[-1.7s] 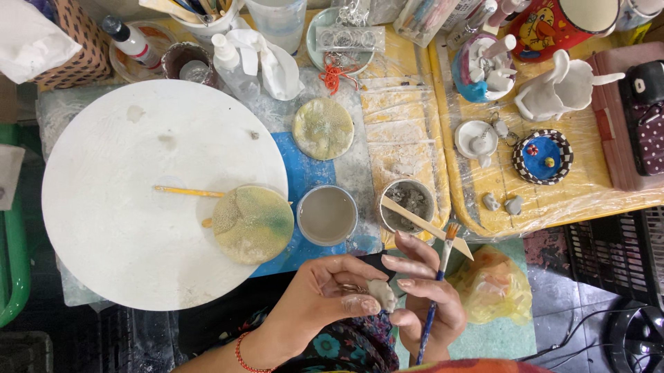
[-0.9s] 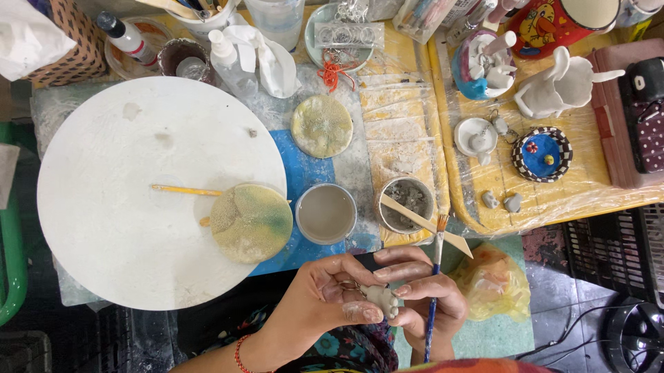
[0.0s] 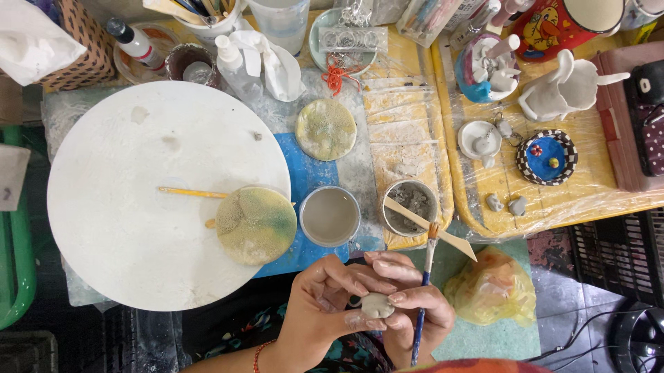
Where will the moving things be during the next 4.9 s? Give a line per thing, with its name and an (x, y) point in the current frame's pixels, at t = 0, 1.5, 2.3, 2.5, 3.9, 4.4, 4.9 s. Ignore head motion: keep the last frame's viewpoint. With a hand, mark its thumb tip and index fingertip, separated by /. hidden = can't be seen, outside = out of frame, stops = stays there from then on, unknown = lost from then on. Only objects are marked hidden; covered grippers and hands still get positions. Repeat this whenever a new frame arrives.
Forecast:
small gray clay figurine: (376, 306) (374, 326) (374, 322) (374, 321) (366, 306) stops
left hand: (368, 315)/(357, 291) (367, 329)/(351, 309) (373, 329)/(351, 307) (370, 326)/(352, 306) (368, 325)/(350, 295) stops
right hand: (394, 321)/(393, 302) (392, 333)/(395, 326) (397, 328)/(394, 321) (396, 325)/(394, 319) (389, 316)/(390, 301) (389, 309)/(397, 293) (388, 309)/(397, 292)

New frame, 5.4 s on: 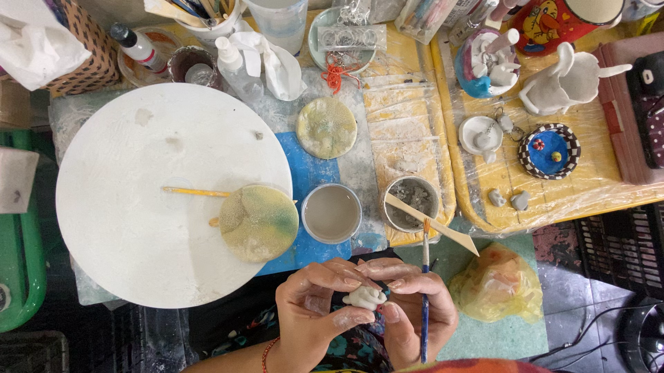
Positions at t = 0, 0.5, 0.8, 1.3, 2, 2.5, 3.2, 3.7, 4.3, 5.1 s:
small gray clay figurine: (364, 297) (364, 293) (365, 290) (370, 296) (375, 299) (371, 298) (226, 304) (151, 272) (155, 253) (169, 250)
blue-handled paintbrush: (425, 296) (430, 293) (427, 294) (410, 303) (408, 301) (407, 301) (359, 284) (197, 162) (308, 237) (242, 290)
left hand: (369, 315)/(351, 287) (363, 309)/(355, 282) (362, 305)/(354, 279) (374, 313)/(359, 286) (377, 318)/(360, 290) (374, 313)/(356, 288) (225, 318)/(225, 287) (162, 279)/(150, 264) (163, 272)/(146, 240) (176, 271)/(159, 242)
right hand: (388, 304)/(395, 285) (411, 301)/(401, 281) (399, 305)/(398, 285) (389, 306)/(388, 280) (399, 308)/(389, 284) (399, 303)/(386, 284) (343, 260)/(340, 236) (203, 171)/(205, 156) (297, 230)/(290, 224) (238, 278)/(236, 275)

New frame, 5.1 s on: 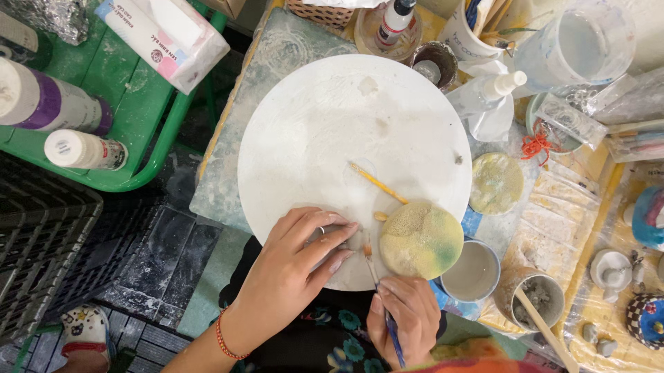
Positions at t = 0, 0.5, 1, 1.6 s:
blue-handled paintbrush: (385, 308) (392, 318) (388, 317) (396, 320)
right hand: (379, 291)/(390, 293) (383, 301)/(393, 301) (381, 300)/(390, 298) (388, 303)/(394, 301)

